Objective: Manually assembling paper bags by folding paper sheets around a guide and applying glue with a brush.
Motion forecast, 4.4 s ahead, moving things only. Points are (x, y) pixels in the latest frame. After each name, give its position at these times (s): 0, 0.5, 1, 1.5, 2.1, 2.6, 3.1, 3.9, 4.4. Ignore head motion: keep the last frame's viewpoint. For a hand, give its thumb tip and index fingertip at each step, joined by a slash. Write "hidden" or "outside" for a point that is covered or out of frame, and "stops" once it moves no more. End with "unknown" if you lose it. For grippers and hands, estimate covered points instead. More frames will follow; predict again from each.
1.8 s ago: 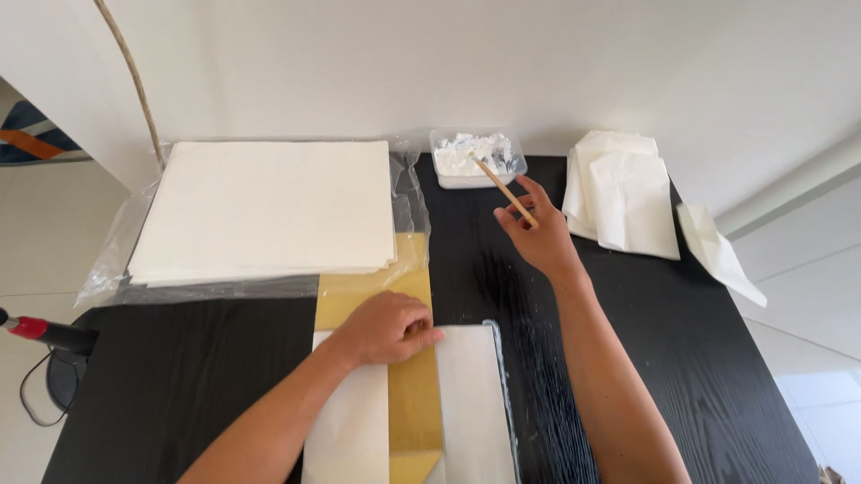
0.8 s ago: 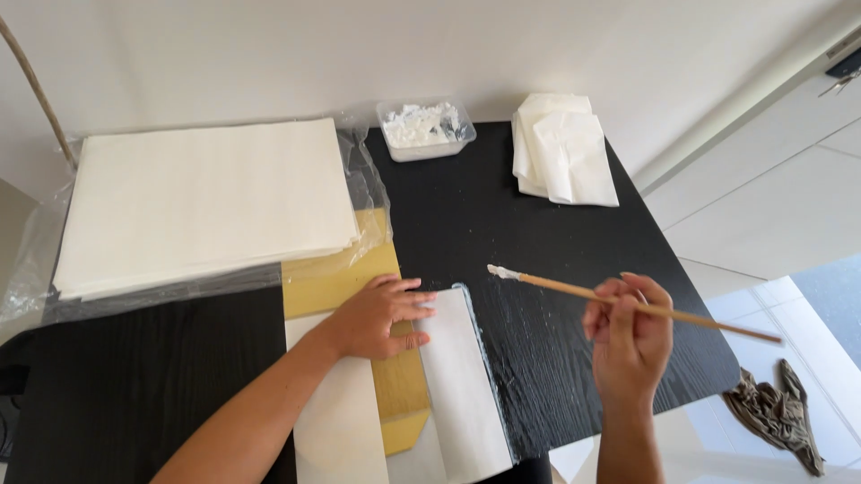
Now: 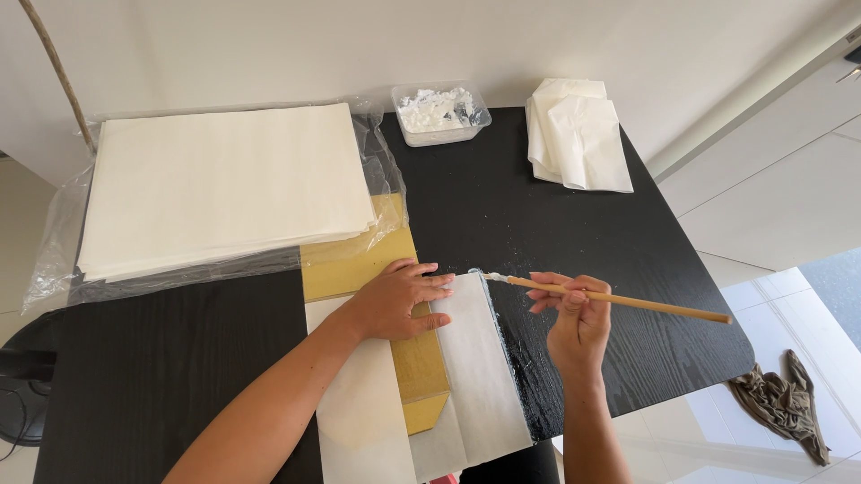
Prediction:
wooden-handled glue brush: (605, 297) (579, 291) (571, 290) (566, 283) (571, 283) (622, 312) (577, 309) (571, 292) (613, 314)
right hand: (581, 290)/(566, 286) (554, 287)/(539, 290) (545, 283)/(532, 285) (542, 276)/(527, 281) (544, 275)/(529, 279) (567, 296)/(565, 289) (530, 295)/(528, 296) (526, 287)/(522, 289) (555, 310)/(550, 312)

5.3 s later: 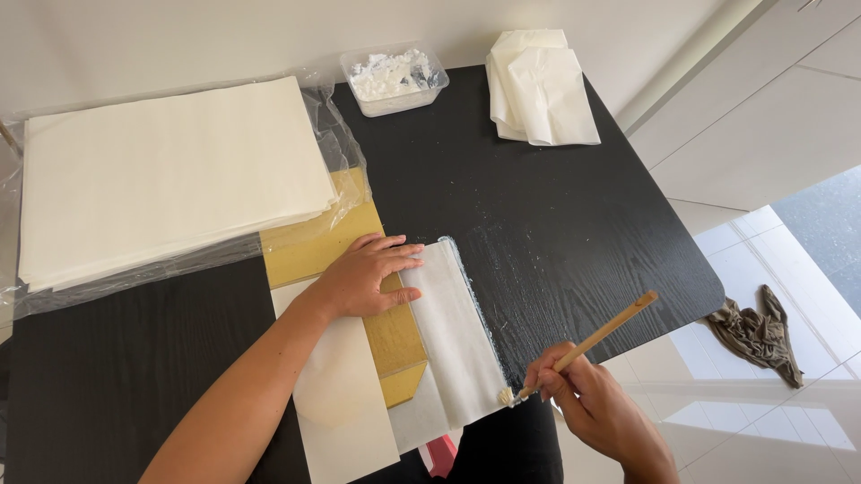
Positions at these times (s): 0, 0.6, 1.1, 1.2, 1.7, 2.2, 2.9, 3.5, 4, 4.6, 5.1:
wooden-handled glue brush: (580, 350) (577, 107) (431, 24) (422, 24) (422, 33) (520, 77) (631, 360) (608, 353) (641, 429) (645, 409) (578, 340)
right hand: (547, 371)/(544, 390) (507, 136)/(516, 125) (403, 44)/(404, 40) (398, 45)/(398, 39) (390, 50)/(392, 45) (482, 78)/(496, 71) (557, 355)/(565, 355) (542, 339)/(554, 343) (566, 405)/(573, 409) (567, 374)/(573, 375) (516, 322)/(524, 321)

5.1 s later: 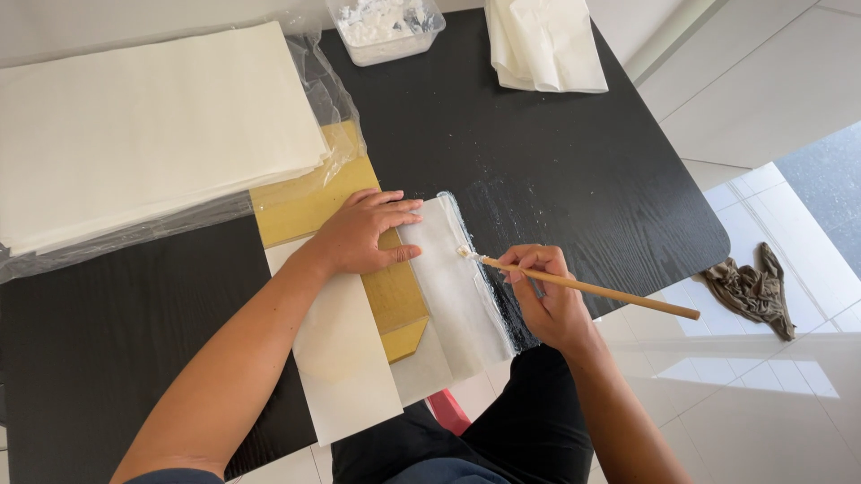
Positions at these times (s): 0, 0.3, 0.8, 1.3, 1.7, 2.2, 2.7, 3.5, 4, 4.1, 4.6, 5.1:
wooden-handled glue brush: (579, 285) (623, 328) (663, 343) (661, 358) (644, 358) (679, 382) (657, 380) (587, 253) (561, 199) (557, 189) (533, 157) (547, 203)
right hand: (516, 269)/(523, 268) (549, 317)/(556, 315) (577, 326)/(583, 327) (576, 352)/(583, 352) (563, 346)/(572, 349) (582, 356)/(592, 359) (579, 375)/(587, 383) (529, 281)/(536, 275) (510, 230)/(515, 224) (504, 222)/(511, 214) (483, 179)/(491, 173) (484, 196)/(494, 185)

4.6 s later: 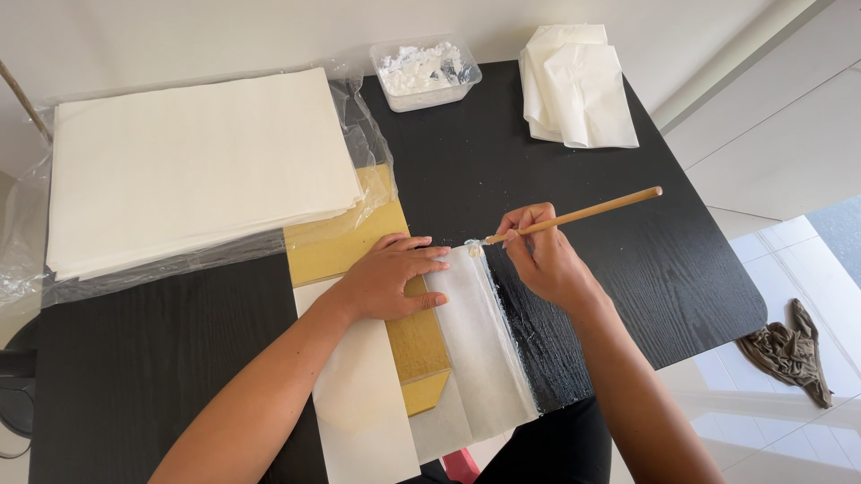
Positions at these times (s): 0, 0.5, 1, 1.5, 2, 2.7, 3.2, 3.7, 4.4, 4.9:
wooden-handled glue brush: (565, 218) (579, 268) (567, 261) (594, 296) (610, 342) (584, 322) (628, 301) (605, 308) (646, 388) (646, 362)
right hand: (513, 235)/(522, 231) (515, 255)/(526, 245) (514, 263)/(512, 256) (537, 311)/(535, 310) (563, 379)/(560, 379) (553, 372)/(549, 368) (550, 290)/(542, 284) (541, 303)/(535, 297) (595, 412)/(577, 425) (568, 354)/(560, 348)

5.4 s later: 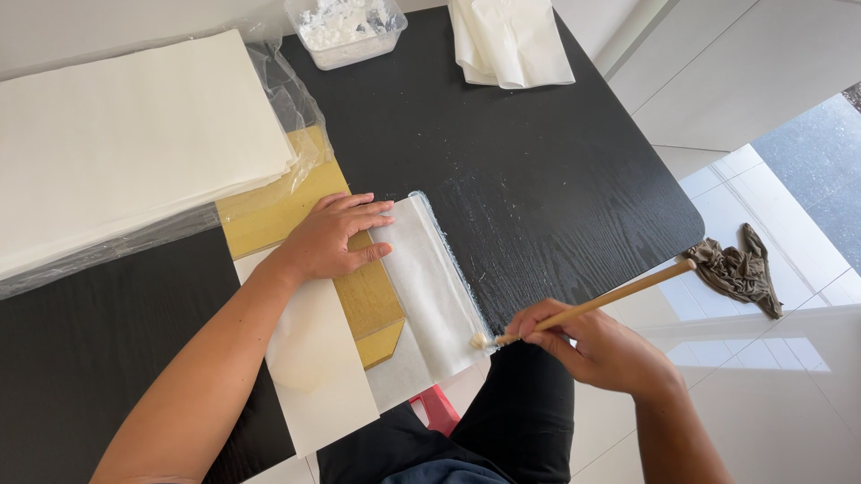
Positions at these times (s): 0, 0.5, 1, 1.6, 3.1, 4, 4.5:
wooden-handled glue brush: (585, 307) (589, 265) (521, 215) (497, 184) (539, 240) (558, 271) (526, 217)
right hand: (529, 335)/(523, 334) (538, 314)/(525, 306) (481, 263)/(474, 260) (456, 222)/(446, 222) (487, 267)/(482, 272) (519, 322)/(511, 325) (486, 264)/(477, 267)

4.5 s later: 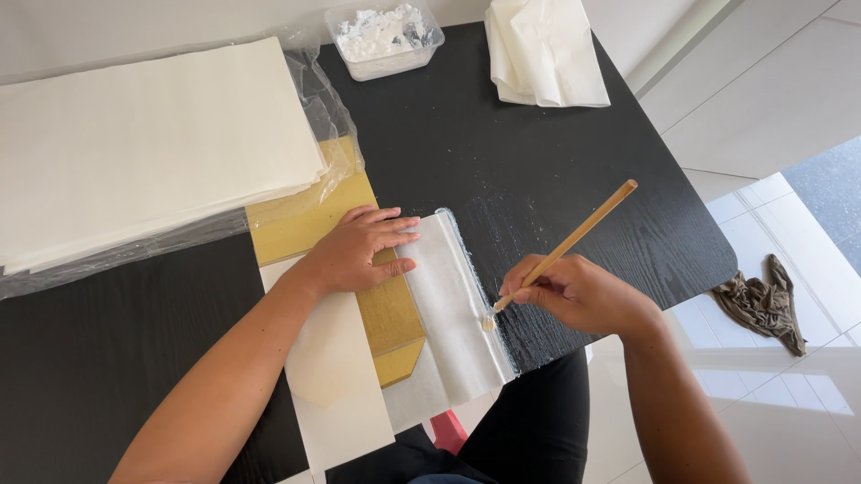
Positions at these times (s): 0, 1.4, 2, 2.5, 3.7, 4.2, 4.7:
wooden-handled glue brush: (560, 250) (537, 208) (584, 306) (586, 303) (503, 157) (515, 149) (531, 222)
right hand: (515, 295)/(505, 297) (491, 234)/(482, 233) (538, 340)/(530, 344) (549, 354)/(536, 352) (473, 208)/(467, 207) (468, 176)/(464, 174) (483, 233)/(479, 236)

